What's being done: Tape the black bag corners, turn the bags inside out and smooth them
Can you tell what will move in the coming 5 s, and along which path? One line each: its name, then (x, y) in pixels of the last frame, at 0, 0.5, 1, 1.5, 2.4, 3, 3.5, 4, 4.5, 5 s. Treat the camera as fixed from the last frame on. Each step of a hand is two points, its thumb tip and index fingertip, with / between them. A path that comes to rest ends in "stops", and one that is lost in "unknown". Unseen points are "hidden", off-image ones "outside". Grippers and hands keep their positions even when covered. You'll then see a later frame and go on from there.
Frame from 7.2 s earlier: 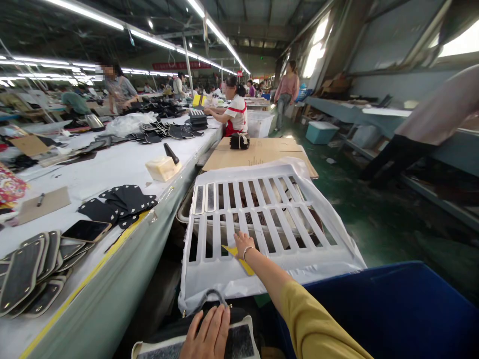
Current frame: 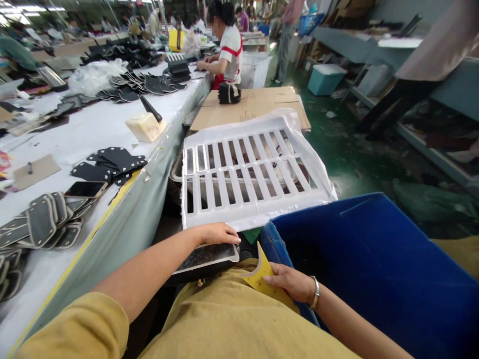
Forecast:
yellow forked plastic scraper: (266, 279) (262, 273) (268, 271) (253, 267) (250, 267) (246, 257) stops
black bag with grey base panel: (202, 261) (203, 265) (198, 260) (193, 261) (191, 259) (186, 254) stops
left hand: (240, 243)/(238, 244) (237, 253)/(237, 230) (238, 258)/(237, 227) (230, 260)/(236, 227) (235, 278)/(229, 228) (236, 274)/(227, 226) (236, 274)/(226, 225) (234, 275)/(226, 226) (233, 274)/(228, 227) (234, 274)/(229, 228)
right hand: (268, 281)/(254, 275) (259, 275)/(257, 272) (265, 272)/(266, 274) (245, 266)/(249, 269) (242, 263)/(238, 270) (240, 255)/(245, 267) (239, 254)/(245, 265) (239, 255)/(235, 262) stops

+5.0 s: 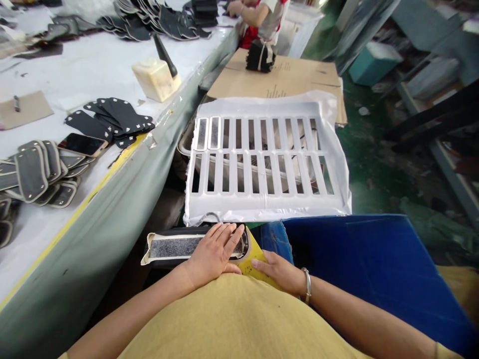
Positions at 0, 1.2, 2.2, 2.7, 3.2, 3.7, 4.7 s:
yellow forked plastic scraper: (254, 263) (253, 262) (280, 229) (262, 226) (266, 223) (268, 210) (240, 243)
left hand: (240, 275)/(243, 227) (236, 272)/(244, 224) (239, 267)/(239, 229) (240, 263)/(240, 232) (241, 265)/(241, 231) (242, 264)/(237, 231) (231, 257)/(231, 231)
right hand: (250, 262)/(244, 265) (249, 263)/(240, 262) (268, 222)/(264, 225) (253, 220)/(248, 222) (253, 218)/(247, 219) (255, 206)/(254, 209) (228, 240)/(229, 240)

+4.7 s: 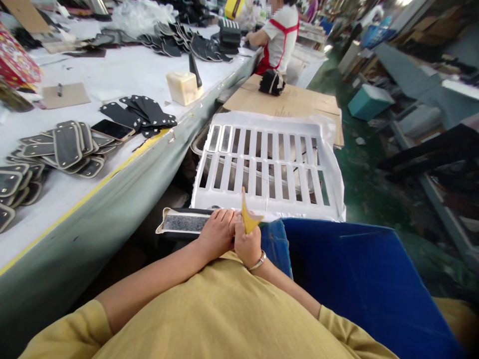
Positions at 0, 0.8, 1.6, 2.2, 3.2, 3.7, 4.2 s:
yellow forked plastic scraper: (249, 221) (266, 217) (262, 201) (259, 189) (269, 201) (274, 208) (265, 214)
left hand: (236, 240)/(239, 216) (238, 245)/(239, 218) (239, 248)/(241, 217) (242, 246)/(240, 217) (242, 246)/(244, 218) (239, 250)/(242, 219) (239, 250)/(242, 220)
right hand: (239, 217)/(239, 219) (257, 214)/(251, 217) unknown

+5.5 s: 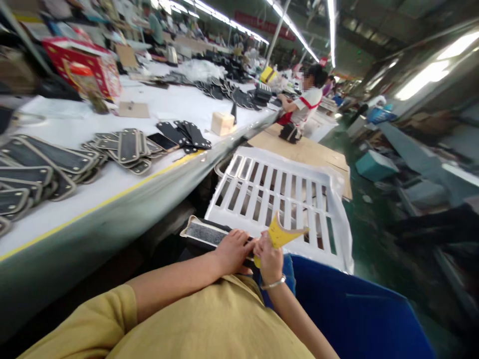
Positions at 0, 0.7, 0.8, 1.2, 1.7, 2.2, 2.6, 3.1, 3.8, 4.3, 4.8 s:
yellow forked plastic scraper: hidden (233, 225) (226, 223) (209, 218) (201, 211) (202, 213) (210, 220) (225, 221) (227, 261) (218, 259) (209, 261)
left hand: (250, 273)/(257, 239) (180, 209)/(200, 213) (178, 211)/(199, 214) (175, 213)/(197, 217) (169, 213)/(198, 217) (181, 222)/(188, 220) (189, 212)/(199, 212) (194, 212)/(201, 215) (165, 220)/(180, 217) (169, 214)/(188, 207) (175, 241)/(176, 222)

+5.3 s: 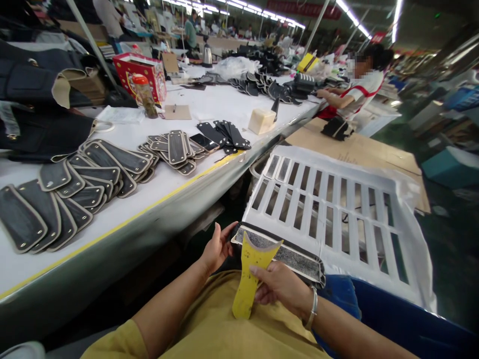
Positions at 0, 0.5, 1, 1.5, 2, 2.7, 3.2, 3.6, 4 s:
yellow forked plastic scraper: (250, 273) (219, 266) (220, 262) (224, 259) (227, 262) (228, 262) (231, 265) (237, 263) (236, 264)
black bag with grey base panel: (280, 256) (275, 254) (276, 250) (280, 248) (282, 249) (285, 248) (288, 248) (290, 251) (286, 256)
left hand: (218, 224)/(237, 224) (213, 223)/(235, 222) (216, 222)/(237, 222) (226, 220)/(241, 221) (231, 223)/(241, 223) (233, 217)/(245, 221) (241, 220)/(248, 225) (244, 219)/(247, 233) (236, 234)/(238, 223)
right hand: (249, 267)/(249, 281) (218, 262)/(216, 270) (220, 256)/(217, 265) (224, 252)/(220, 265) (226, 254)/(225, 266) (229, 254)/(226, 266) (231, 258)/(229, 266) (236, 255)/(235, 264) (236, 257)/(233, 266)

